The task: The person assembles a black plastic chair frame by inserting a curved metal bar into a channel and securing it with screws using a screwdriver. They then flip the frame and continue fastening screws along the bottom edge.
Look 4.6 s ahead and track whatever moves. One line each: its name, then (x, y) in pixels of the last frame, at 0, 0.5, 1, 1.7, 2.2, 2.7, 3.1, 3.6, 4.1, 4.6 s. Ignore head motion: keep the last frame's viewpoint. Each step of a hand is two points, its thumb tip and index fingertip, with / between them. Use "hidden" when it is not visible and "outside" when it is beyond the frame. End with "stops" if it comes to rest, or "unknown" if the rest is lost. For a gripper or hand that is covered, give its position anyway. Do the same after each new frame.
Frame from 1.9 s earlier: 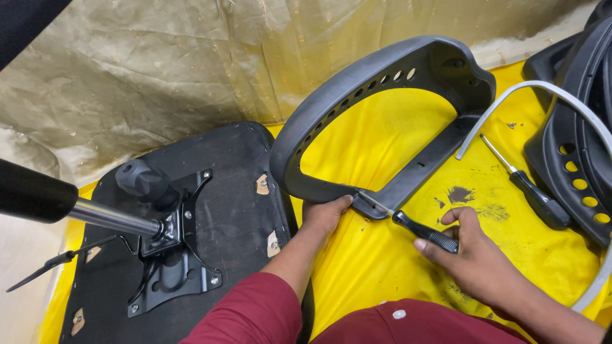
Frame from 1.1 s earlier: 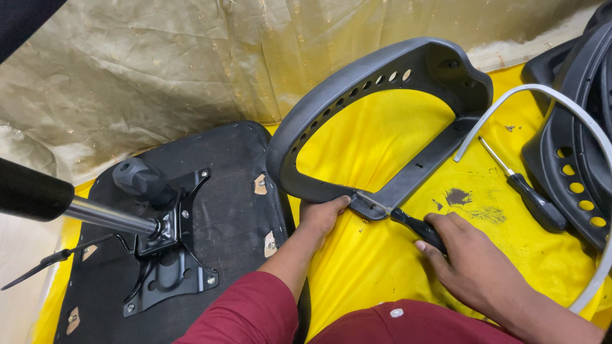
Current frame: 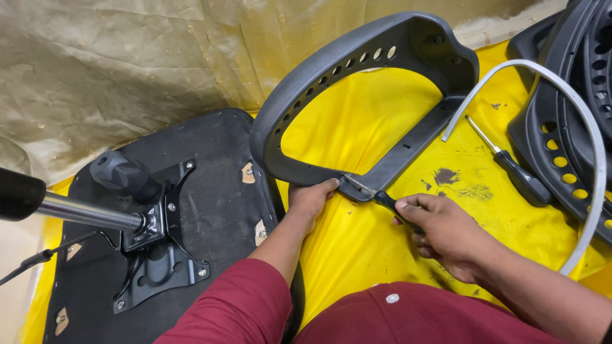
black plastic armrest frame with holes: (347, 54) (352, 54) (354, 56) (357, 51) (369, 50) (370, 51) (365, 49) stops
black-handled screwdriver: (386, 201) (388, 202) (398, 203) (405, 198) stops
right hand: (398, 206)/(396, 213) (400, 223)/(406, 208) (413, 221)/(419, 207) (429, 194)/(421, 215) (419, 222)/(422, 204) (425, 214)/(424, 204) (414, 221)/(415, 203) (418, 210)/(423, 203) (413, 197)/(409, 205) (417, 223)/(419, 202)

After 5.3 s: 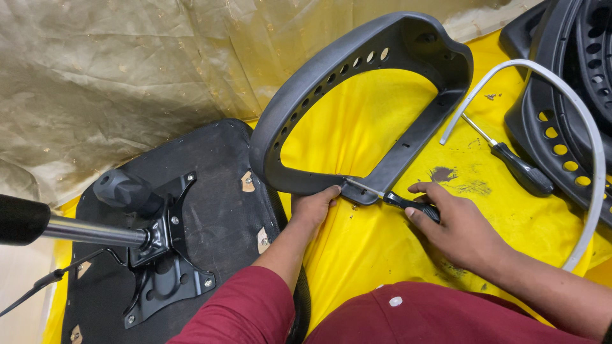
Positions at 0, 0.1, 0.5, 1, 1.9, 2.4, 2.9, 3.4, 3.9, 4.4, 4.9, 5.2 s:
black plastic armrest frame with holes: (342, 55) (342, 55) (343, 52) (342, 56) (337, 55) (328, 58) (334, 58) (328, 59) (315, 58) (297, 80) stops
black-handled screwdriver: (396, 200) (398, 201) (393, 204) (392, 204) (384, 207) (390, 197) (386, 202) (381, 202) (390, 197) (426, 194) (413, 194) (379, 193)
left hand: (339, 188)/(335, 185) (339, 188)/(335, 185) (339, 188)/(335, 186) (338, 189)/(334, 188) (335, 189)/(332, 189) (336, 189)/(331, 186) (334, 188)/(329, 187) (330, 186)/(324, 185) (329, 183)/(320, 177) (316, 170)/(310, 169) (314, 187)/(300, 184) (338, 212)/(336, 206)
right hand: (412, 210)/(413, 196) (413, 215)/(413, 195) (400, 212)/(408, 210) (412, 212)/(410, 208) (404, 206)/(399, 221) (404, 211)/(408, 204) (392, 213)/(394, 208) (392, 207)/(390, 222) (407, 205)/(399, 211) (440, 214)/(436, 207) (403, 209)/(419, 202) (376, 208)/(382, 196)

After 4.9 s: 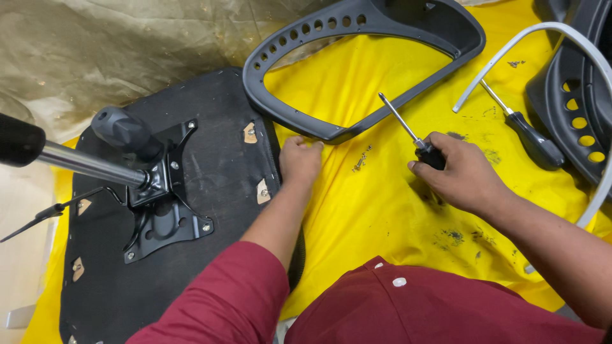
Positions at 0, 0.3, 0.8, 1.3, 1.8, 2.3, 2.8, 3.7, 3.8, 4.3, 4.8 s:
black-handled screwdriver: (425, 151) (389, 149) (374, 170) (383, 158) (389, 169) (394, 159) (391, 161) (389, 159) (391, 156) (394, 130) (392, 133)
small dark screw: hidden hidden hidden hidden hidden (323, 139) (324, 137) (322, 134) (326, 130) (326, 99) (326, 105)
left hand: (322, 143)/(307, 140) (344, 169)/(343, 164) (351, 171)/(347, 165) (338, 160)/(336, 159) (315, 150)/(315, 143) (318, 141)/(320, 133) (321, 142)/(322, 135) (302, 136)/(301, 127) (291, 130)/(291, 126) (298, 110)/(293, 114) (307, 116)/(288, 107)
right hand: (412, 166)/(430, 160) (384, 164)/(392, 153) (376, 181)/(374, 171) (368, 167)/(379, 156) (396, 186)/(396, 162) (401, 176)/(403, 155) (399, 179)/(402, 159) (399, 171)/(398, 162) (400, 169)/(399, 158) (403, 144)/(403, 131) (403, 149)/(401, 134)

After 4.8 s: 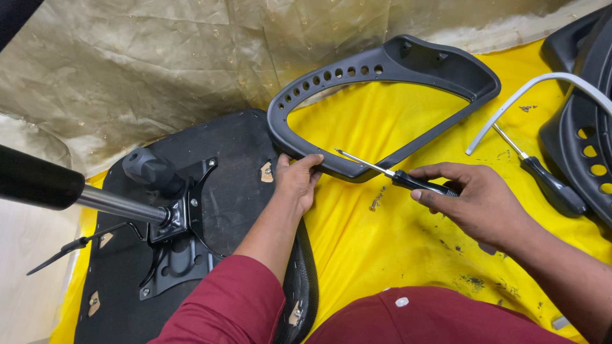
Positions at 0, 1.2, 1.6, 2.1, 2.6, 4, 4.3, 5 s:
black plastic armrest frame with holes: (337, 64) (352, 47) (362, 47) (370, 46) (363, 47) (357, 47) stops
black-handled screwdriver: (404, 180) (384, 185) (385, 185) (386, 183) (383, 189) (382, 191) stops
small dark screw: (339, 151) (320, 157) (325, 159) (330, 159) (324, 163) stops
left hand: (321, 157)/(303, 147) (321, 170)/(303, 146) (324, 175)/(307, 150) (328, 176)/(312, 156) (326, 172)/(312, 156) (325, 169)/(308, 150) stops
right hand: (415, 196)/(413, 181) (394, 203)/(394, 184) (395, 203)/(394, 185) (394, 201)/(396, 183) (393, 214)/(389, 187) (391, 211)/(395, 191) (387, 208)/(387, 188) (388, 207)/(387, 192)

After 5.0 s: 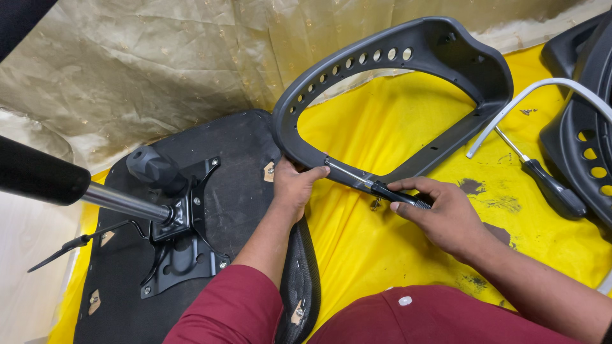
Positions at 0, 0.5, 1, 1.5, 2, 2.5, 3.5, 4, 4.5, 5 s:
black plastic armrest frame with holes: (360, 48) (359, 49) (357, 49) (348, 56) (350, 66) (352, 57) (353, 80) stops
black-handled screwdriver: (382, 189) (389, 180) (388, 172) (390, 172) (391, 171) (388, 176) (387, 181) (386, 181) (391, 159) (356, 150)
small dark screw: (326, 160) (327, 158) (328, 150) (329, 147) (334, 139) (332, 148) (326, 155) (325, 158) (336, 165) (348, 173)
left hand: (328, 170)/(311, 151) (328, 171)/(311, 152) (327, 171)/(308, 148) (329, 168)/(311, 146) (326, 171)/(267, 129) (317, 167)/(269, 127) (321, 151)/(325, 152) (321, 156)/(322, 152) (340, 169)/(337, 162) (348, 171)/(345, 166)
right hand: (393, 207)/(391, 192) (406, 192)/(396, 179) (404, 185)/(399, 173) (410, 184)/(402, 173) (413, 182)/(404, 174) (406, 185)/(398, 177) (406, 190)/(398, 180) (405, 191)/(397, 181) (414, 157)/(400, 161) (355, 177)/(349, 173)

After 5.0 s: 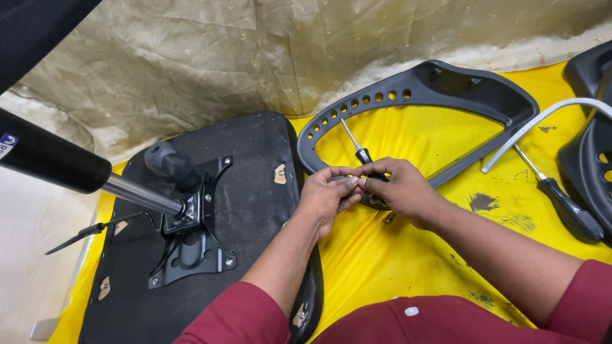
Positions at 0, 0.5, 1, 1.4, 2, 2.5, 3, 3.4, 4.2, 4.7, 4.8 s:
black plastic armrest frame with holes: (364, 92) (364, 92) (364, 92) (364, 92) (365, 92) (373, 83) (380, 77) (377, 79) (369, 93) stops
black-handled screwdriver: (364, 157) (361, 154) (356, 162) (357, 157) (357, 161) (367, 166) (388, 166) (399, 162) (371, 186) (361, 178) (350, 169)
left hand: (355, 178)/(353, 172) (353, 178)/(350, 175) (352, 178)/(347, 176) (282, 155)/(269, 144) (314, 155)/(294, 144) (313, 158)/(299, 141) (318, 162)/(314, 146) (321, 164)/(314, 147) (317, 178)/(310, 163) stops
right hand: (362, 183)/(356, 179) (362, 185)/(362, 180) (359, 189)/(361, 185) (359, 185)/(362, 181) (361, 194)/(365, 190) (373, 202)/(377, 196) (387, 204)/(391, 199) (393, 199)/(397, 194) (380, 220)/(386, 217) (366, 201)/(367, 203) (352, 185)/(353, 189)

